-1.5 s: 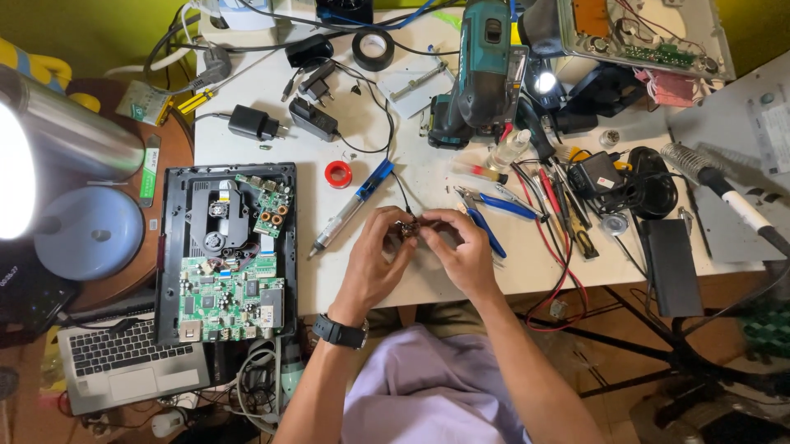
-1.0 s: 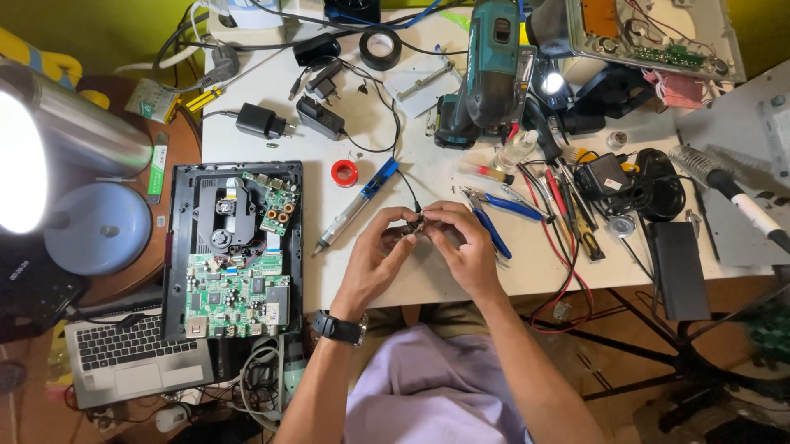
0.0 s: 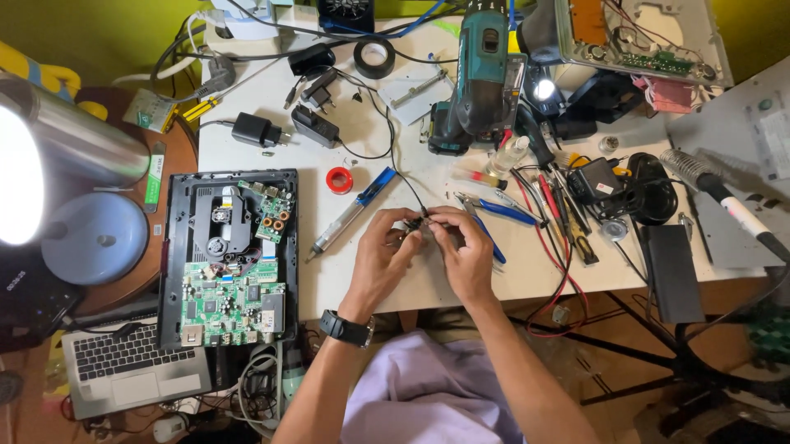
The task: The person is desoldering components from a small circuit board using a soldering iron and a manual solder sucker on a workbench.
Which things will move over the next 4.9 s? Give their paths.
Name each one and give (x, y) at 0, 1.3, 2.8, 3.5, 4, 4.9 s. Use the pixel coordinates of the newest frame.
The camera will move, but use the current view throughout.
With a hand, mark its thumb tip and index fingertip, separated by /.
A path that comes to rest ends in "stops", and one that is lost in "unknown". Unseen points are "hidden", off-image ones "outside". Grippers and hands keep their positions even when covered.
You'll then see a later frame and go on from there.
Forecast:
small green circuit board: (412, 224) (424, 239) (417, 224) stops
left hand: (420, 232)/(417, 215) (415, 233)/(428, 221) (413, 226)/(423, 217) (416, 233)/(417, 207) (411, 229)/(406, 206) (402, 230)/(398, 222)
right hand: (432, 221)/(432, 218) (434, 226)/(436, 227) (420, 227)/(421, 221) (423, 231)/(425, 217) (421, 230)/(425, 220) (441, 233)/(447, 225)

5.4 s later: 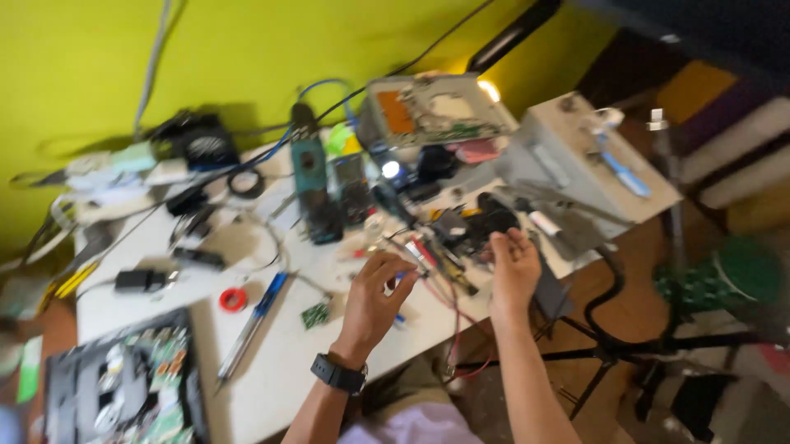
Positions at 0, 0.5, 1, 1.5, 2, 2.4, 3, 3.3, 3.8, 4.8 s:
soldering iron with white and black handle: (537, 217) (552, 217) (557, 273) (410, 287) (407, 290) (403, 293) (402, 296) (401, 295) (404, 297) (401, 302)
red solder wire spool: (233, 300) (233, 300) (233, 300) (233, 300) (233, 300) (237, 293) (289, 329) (293, 329) (293, 327) (299, 330)
left hand: (416, 276)/(416, 269) (491, 265)/(492, 261) (338, 290)/(343, 284) (272, 324)/(261, 312) (265, 321)/(255, 307) (244, 296)/(232, 285) (296, 328)/(296, 313) (302, 322)/(303, 309) (303, 321)/(306, 305) (309, 320)/(311, 307)
right hand: (496, 238)/(508, 235) (537, 205)/(541, 202) (557, 265)/(566, 267) (415, 286)/(418, 279) (407, 287)/(413, 283) (403, 292)/(408, 288) (397, 302)/(413, 290) (397, 297)/(411, 290) (403, 295)/(412, 291) (400, 303)/(406, 299)

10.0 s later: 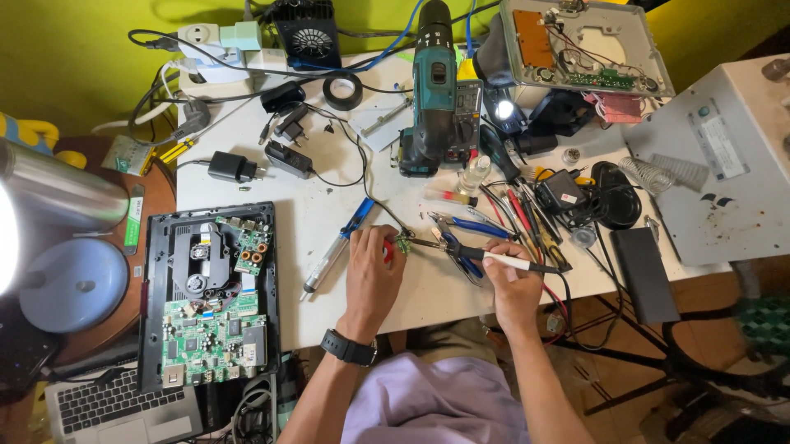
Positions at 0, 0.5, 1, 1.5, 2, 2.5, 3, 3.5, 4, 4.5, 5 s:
red solder wire spool: (388, 250) (388, 250) (388, 252) (370, 255) (359, 258) (370, 259) (371, 253) (382, 256) (386, 255) stops
left hand: (392, 249)/(396, 235) (392, 249)/(396, 235) (393, 250)/(396, 238) (379, 252)/(377, 238) (371, 253)/(368, 241) (380, 258)/(378, 242) (377, 252)/(373, 237) (387, 253)/(384, 241) (389, 254)/(389, 243) stops
right hand: (483, 260)/(492, 256) (483, 260)/(493, 256) (482, 260)/(492, 256) (483, 261)/(492, 256) (484, 259)/(492, 255) (489, 259)/(497, 255) (500, 254)/(518, 252) (488, 250)/(506, 248) stops

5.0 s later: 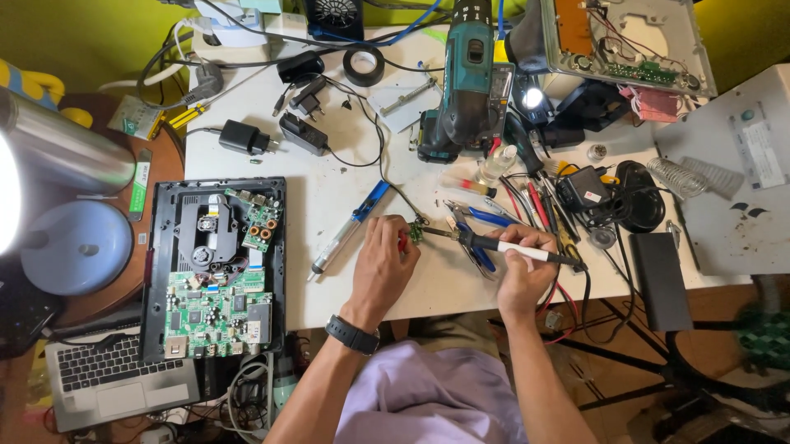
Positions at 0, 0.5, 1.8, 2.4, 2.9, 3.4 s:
red solder wire spool: (402, 243) (392, 242) (404, 243) (406, 240) (383, 239) (351, 252)
left hand: (402, 240)/(406, 232) (396, 240)/(397, 230) (403, 241)/(407, 230) (406, 240)/(410, 229) (389, 239)/(386, 227) (362, 248)/(356, 238)

